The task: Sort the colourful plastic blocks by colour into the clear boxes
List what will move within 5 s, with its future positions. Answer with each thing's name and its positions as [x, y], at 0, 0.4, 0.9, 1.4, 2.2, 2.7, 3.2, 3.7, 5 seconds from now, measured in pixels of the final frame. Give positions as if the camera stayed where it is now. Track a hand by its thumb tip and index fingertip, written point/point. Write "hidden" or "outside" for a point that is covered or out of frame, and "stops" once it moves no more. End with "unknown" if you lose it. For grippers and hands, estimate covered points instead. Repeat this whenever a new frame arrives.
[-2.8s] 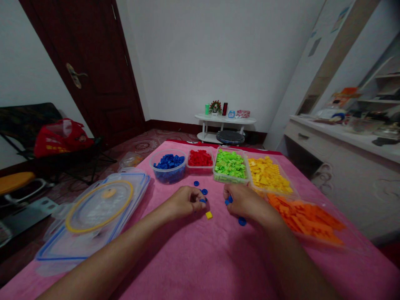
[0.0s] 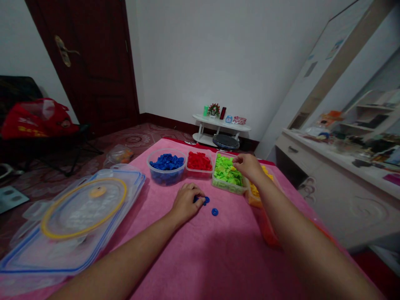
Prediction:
round blue block: [214, 212] [214, 212] [214, 212] [210, 197] [210, 198] [214, 199] hidden hidden hidden
bunch of round blue blocks: [201, 199] [200, 198] [200, 198] [193, 200] [191, 200] [195, 197] [199, 210] [192, 199] [201, 196]
left hand: [204, 199]/[206, 198] [203, 199]/[204, 198] [202, 191]/[204, 193] [192, 180]/[198, 183] [189, 184]/[191, 185] [201, 199]/[199, 200] [205, 192]/[210, 195] [172, 143]/[176, 147] [196, 193]/[198, 191]
right hand: [235, 165]/[232, 164] [234, 168]/[232, 167] [251, 162]/[252, 160] [209, 199]/[205, 195] [209, 201]/[203, 200] [210, 201]/[206, 204] [201, 205]/[194, 199] [211, 189]/[206, 191] [205, 201]/[200, 193]

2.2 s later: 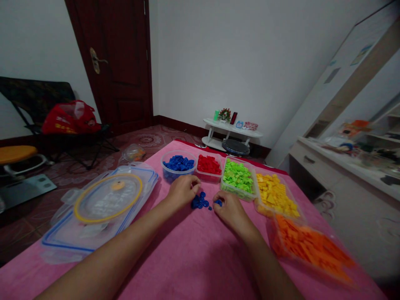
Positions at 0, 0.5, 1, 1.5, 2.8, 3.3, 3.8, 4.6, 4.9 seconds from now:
bunch of round blue blocks: [200, 202] [204, 199] [208, 212] [202, 200] [210, 198] [212, 196] [200, 191] [201, 189] [198, 189]
left hand: [199, 186]/[201, 187] [210, 201]/[208, 202] [215, 195]/[220, 199] [186, 146]/[189, 149] [205, 195]/[207, 194] [212, 197]/[209, 196] [198, 178]/[195, 188] [199, 175]/[204, 186] [203, 179]/[203, 186]
right hand: [218, 204]/[212, 203] [219, 204]/[214, 207] [211, 206]/[204, 200] [222, 192]/[216, 194] [213, 204]/[209, 196] [217, 204]/[210, 195] [207, 194]/[204, 181] [205, 186]/[206, 184] [202, 184]/[201, 180]

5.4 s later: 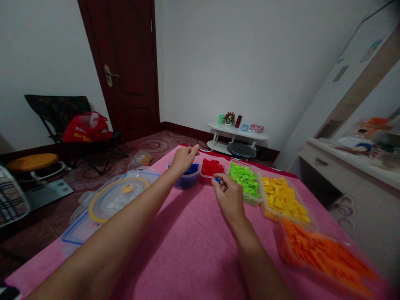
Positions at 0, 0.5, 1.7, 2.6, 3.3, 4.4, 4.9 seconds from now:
round lid with yellow rim: [119, 198] [119, 198] [123, 188] [208, 213] [206, 215] [178, 154] [175, 154]
round box of blue blocks: [188, 174] [188, 174] [179, 171] [207, 228] [204, 228] [177, 164] [176, 164]
left hand: [199, 145]/[199, 156] [207, 172]/[208, 178] [108, 204]/[116, 200] [194, 185]/[195, 191] [193, 198]/[189, 199] [173, 151]/[169, 152] [164, 167]/[158, 166]
right hand: [214, 180]/[212, 177] [204, 189]/[204, 174] [183, 186]/[180, 179] [241, 226]/[241, 210] [229, 219]/[229, 216] [230, 222]/[229, 220] [224, 229]/[223, 231]

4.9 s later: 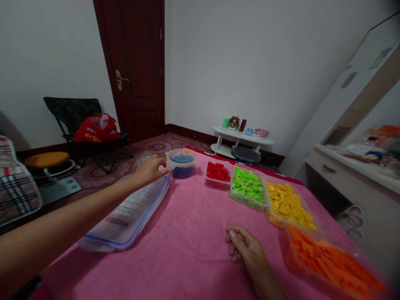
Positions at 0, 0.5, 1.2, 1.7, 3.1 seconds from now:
blue-rimmed rectangular lid: [129, 208] [129, 207] [165, 202] [254, 190] [231, 225]
left hand: [172, 169]/[167, 168] [139, 192]/[133, 174] unknown
right hand: [230, 232]/[228, 234] [227, 236]/[226, 236] [228, 237]/[227, 237] [278, 214]/[272, 210] [247, 273]/[241, 274]

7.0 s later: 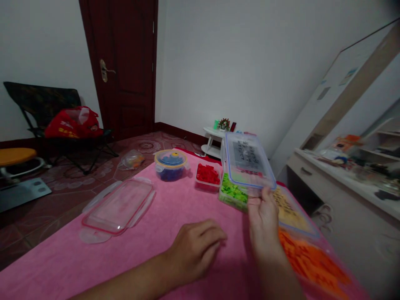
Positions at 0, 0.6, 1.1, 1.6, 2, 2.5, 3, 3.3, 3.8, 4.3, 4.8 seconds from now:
blue-rimmed rectangular lid: [246, 158] [241, 172] [237, 179] [236, 182] stops
clear rectangular lid: [121, 203] [121, 203] [121, 203] [121, 203] [121, 203] [121, 203] [121, 203] [119, 196] [133, 180] [152, 216] [156, 217]
red-rimmed rectangular lid: [120, 206] [120, 206] [120, 206] [120, 206] [120, 206] [120, 206] [120, 206] [118, 200] [133, 185] [151, 222] [152, 225]
left hand: [216, 244]/[228, 238] [203, 191]/[207, 184] [200, 187]/[202, 186] [221, 211]/[232, 198] [220, 212]/[233, 200] [221, 211]/[231, 196] [204, 218]/[213, 202] [146, 209]/[142, 209] [126, 173]/[128, 173] [146, 250]/[151, 243] [144, 246]/[156, 200]

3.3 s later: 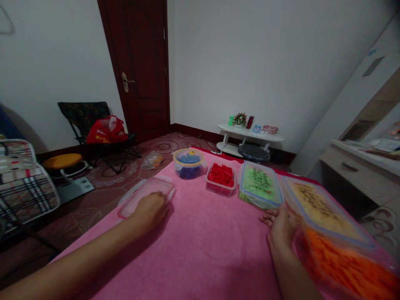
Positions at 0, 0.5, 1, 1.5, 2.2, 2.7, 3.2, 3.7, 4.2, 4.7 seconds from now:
clear rectangular lid: [146, 193] [156, 178] [175, 212] [178, 213] [204, 209] [232, 199] [296, 164] [359, 263] [353, 260] [356, 259]
red-rimmed rectangular lid: [146, 196] [157, 182] [175, 216] [176, 219] [180, 219] stops
left hand: [169, 205]/[166, 205] [151, 172]/[152, 171] [172, 242]/[176, 236] [170, 238]/[177, 197] [180, 200]/[184, 204] [203, 211]/[208, 204] [224, 217]/[231, 205] [219, 224]/[227, 216] [215, 227]/[221, 218] [211, 224]/[217, 217]
right hand: [280, 203]/[275, 209] [281, 205]/[280, 206] [272, 205]/[267, 205] [227, 207]/[223, 210] [237, 199]/[220, 208] [256, 200]/[251, 196] [347, 193]/[338, 182] outside outside/[399, 252] [324, 267]/[315, 231]

